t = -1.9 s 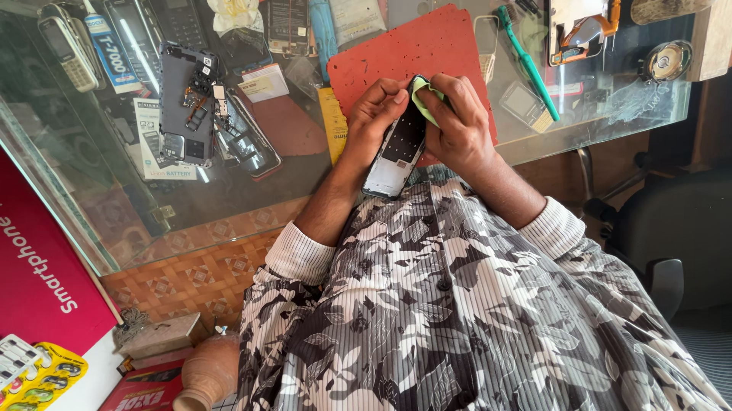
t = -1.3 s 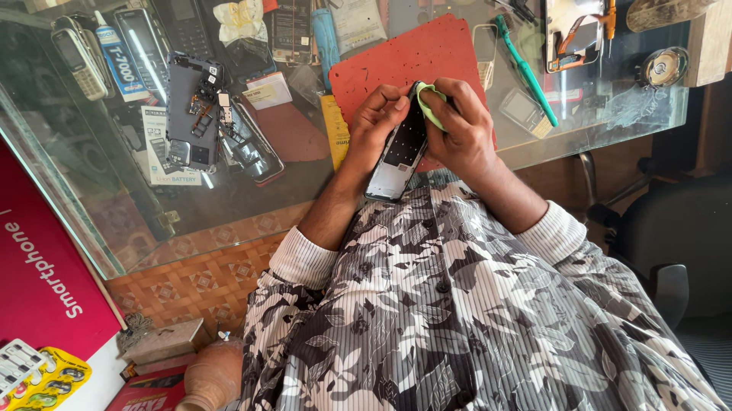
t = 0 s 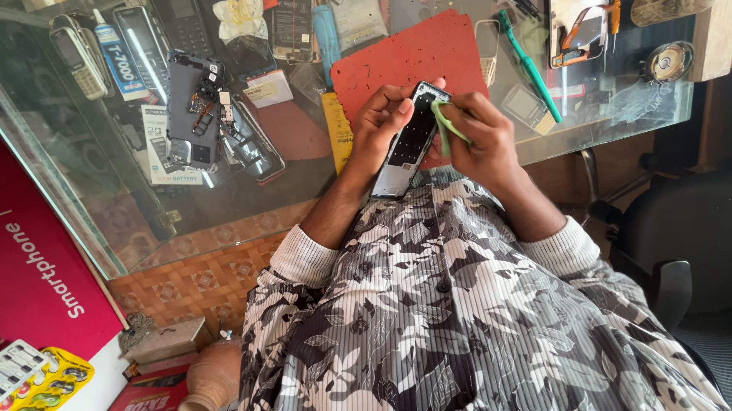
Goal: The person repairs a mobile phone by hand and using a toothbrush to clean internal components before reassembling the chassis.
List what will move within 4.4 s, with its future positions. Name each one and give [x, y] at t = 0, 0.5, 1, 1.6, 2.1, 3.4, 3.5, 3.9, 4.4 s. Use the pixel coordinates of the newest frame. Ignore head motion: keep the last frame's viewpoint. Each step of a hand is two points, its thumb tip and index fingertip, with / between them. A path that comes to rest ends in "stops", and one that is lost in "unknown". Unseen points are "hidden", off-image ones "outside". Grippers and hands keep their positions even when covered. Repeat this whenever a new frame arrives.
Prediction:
black and silver phone chassis frame: [408, 142] [431, 186] [448, 359] [406, 130] stops
light green cleaning cloth: [445, 123] [524, 93] [494, 114] [500, 109] [427, 80] [432, 81] [430, 82] stops
left hand: [404, 105]/[414, 99] [398, 142]/[430, 122] [438, 371]/[477, 357] [397, 85]/[413, 74] [409, 79]/[416, 70] stops
right hand: [456, 122]/[446, 105] [515, 94]/[514, 83] [497, 101]/[494, 92] [501, 104]/[504, 90] [431, 95]/[421, 62] [435, 89]/[426, 64] [434, 93]/[426, 68] [431, 91]/[428, 63] [425, 96]/[423, 62]

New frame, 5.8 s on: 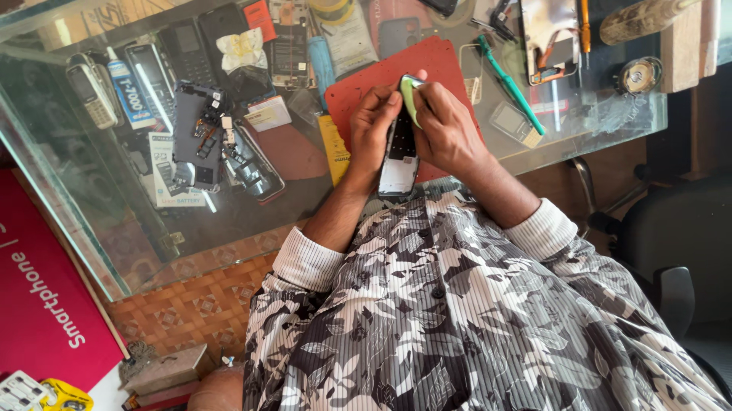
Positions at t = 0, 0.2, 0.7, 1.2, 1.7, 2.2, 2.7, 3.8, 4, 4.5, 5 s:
black and silver phone chassis frame: [401, 142] [404, 141] [405, 140] [404, 144] [404, 152] [402, 157] [448, 199] [370, 133] [368, 133] [379, 134] [370, 136]
light green cleaning cloth: [411, 100] [425, 95] [439, 92] [448, 93] [444, 110] [429, 118] [607, 101] [595, 96] stops
phone display panel with orange flex cable: [550, 32] [550, 32] [550, 32] [550, 32] [550, 32] [550, 32] [550, 32] [601, 27] [609, 31] [436, 87] [414, 107]
left hand: [395, 99]/[405, 89] [396, 98]/[404, 88] [397, 97]/[406, 89] [391, 100]/[400, 98] [388, 115]/[393, 108] [388, 119]/[393, 111] [428, 202]/[448, 179] [356, 109]/[344, 85] [355, 109]/[342, 85] [362, 111]/[348, 86] [360, 114]/[332, 89]
right hand: [417, 120]/[410, 93] [421, 114]/[415, 82] [419, 124]/[421, 88] [423, 124]/[426, 85] [423, 135]/[417, 100] [418, 142]/[410, 108] [578, 98]/[581, 91] [589, 71]/[616, 62] [593, 87]/[643, 44] [437, 151]/[473, 77] [500, 103]/[492, 100]

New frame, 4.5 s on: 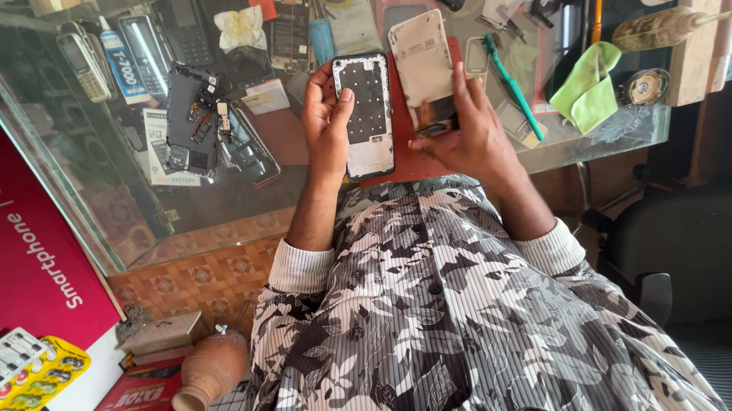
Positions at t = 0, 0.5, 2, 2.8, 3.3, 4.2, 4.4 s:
black and silver phone chassis frame: [364, 116] [354, 118] [348, 114] stops
phone display panel with orange flex cable: [424, 71] [400, 91] [414, 67] [421, 69] [421, 71] [433, 64] [427, 72]
left hand: [347, 92]/[334, 64] [345, 95]/[317, 66] [415, 118]/[414, 108] [427, 141]/[417, 139] [408, 143]/[411, 133] [400, 138]/[392, 110] [416, 142]/[407, 105]
right hand: [421, 137]/[460, 62] [489, 92]/[480, 89] [494, 106]/[501, 107] [505, 104]/[513, 101] [500, 86]/[504, 84] [460, 112]/[473, 93] [461, 137]/[480, 116]

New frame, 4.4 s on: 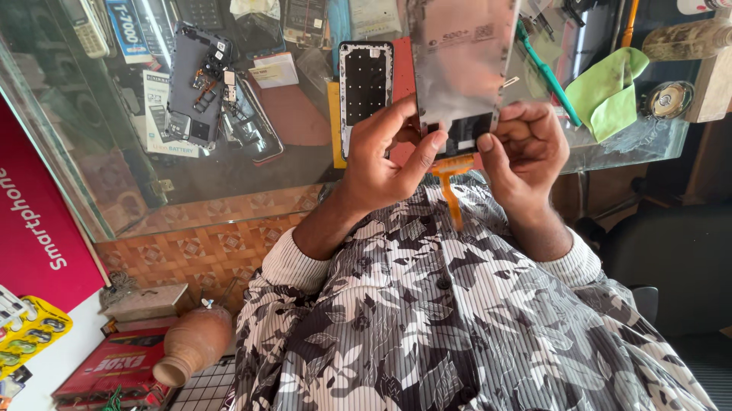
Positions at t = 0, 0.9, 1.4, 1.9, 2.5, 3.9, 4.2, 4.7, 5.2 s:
phone display panel with orange flex cable: [462, 63] [490, 87] [494, 90] [473, 86] [467, 78] [482, 84] [462, 72] stops
left hand: [443, 136]/[439, 96] [447, 165]/[446, 131] [449, 170]/[447, 142] [428, 150]/[442, 122] [420, 134]/[436, 108] [430, 136]/[449, 110] [437, 136]/[419, 75] [436, 135]/[431, 122] [438, 134]/[440, 100]
right hand: [486, 135]/[508, 115] [501, 169]/[526, 145] [501, 171]/[526, 148] [501, 166]/[514, 122] [485, 164]/[521, 99] [490, 149]/[517, 122] [487, 149]/[513, 101] [478, 147]/[488, 146] [502, 144]/[492, 129]

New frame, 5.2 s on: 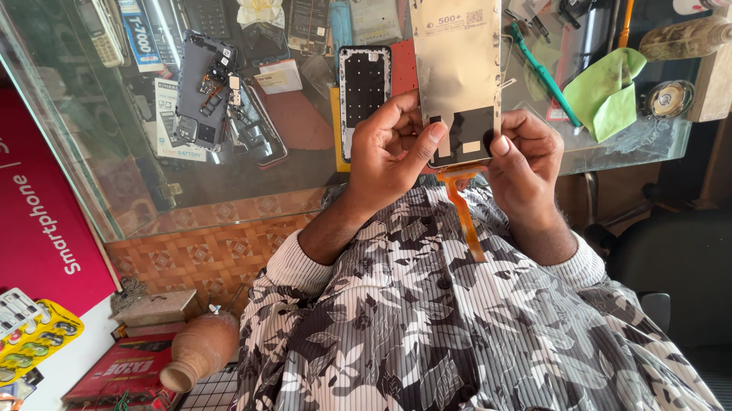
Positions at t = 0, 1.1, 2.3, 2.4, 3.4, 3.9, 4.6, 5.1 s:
black and silver phone chassis frame: [365, 100] [365, 100] [365, 100] [365, 100] [365, 100] [365, 100] [369, 108] [377, 115]
phone display panel with orange flex cable: [459, 69] [451, 59] [415, 111] [419, 110] [294, 45] [321, 0] [299, 16] [299, 16]
left hand: [436, 130]/[437, 97] [426, 124]/[422, 80] [360, 149]/[447, 108] [365, 150]/[439, 112] [339, 96]/[303, 54] [342, 34]/outside [385, 87]/[339, 51] [381, 85]/[372, 71]
right hand: [499, 139]/[488, 125] [460, 183]/[465, 127] [450, 197]/[478, 140] [451, 194]/[479, 139] [473, 150]/[490, 75] [479, 124]/[491, 86] [506, 91]/[511, 89] [497, 91]/[509, 87]

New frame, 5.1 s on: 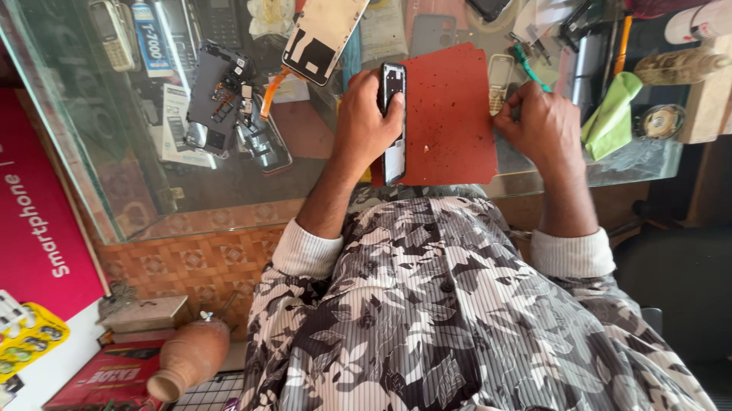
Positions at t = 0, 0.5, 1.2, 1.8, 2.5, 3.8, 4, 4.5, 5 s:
black and silver phone chassis frame: [393, 123] [394, 122] [397, 119] [416, 125] [411, 124] stops
left hand: [399, 95]/[391, 81] [398, 89]/[394, 78] [399, 88]/[392, 65] [407, 91]/[405, 78] [407, 90]/[409, 77] [408, 88]/[408, 79] [408, 88]/[408, 81] stops
right hand: [506, 107]/[518, 103] [502, 108]/[514, 108] [515, 165]/[508, 132] [562, 192]/[558, 186] [422, 79]/[425, 72] [428, 80]/[431, 71] [434, 82]/[437, 74] [432, 148]/[438, 144] [441, 96]/[447, 92]

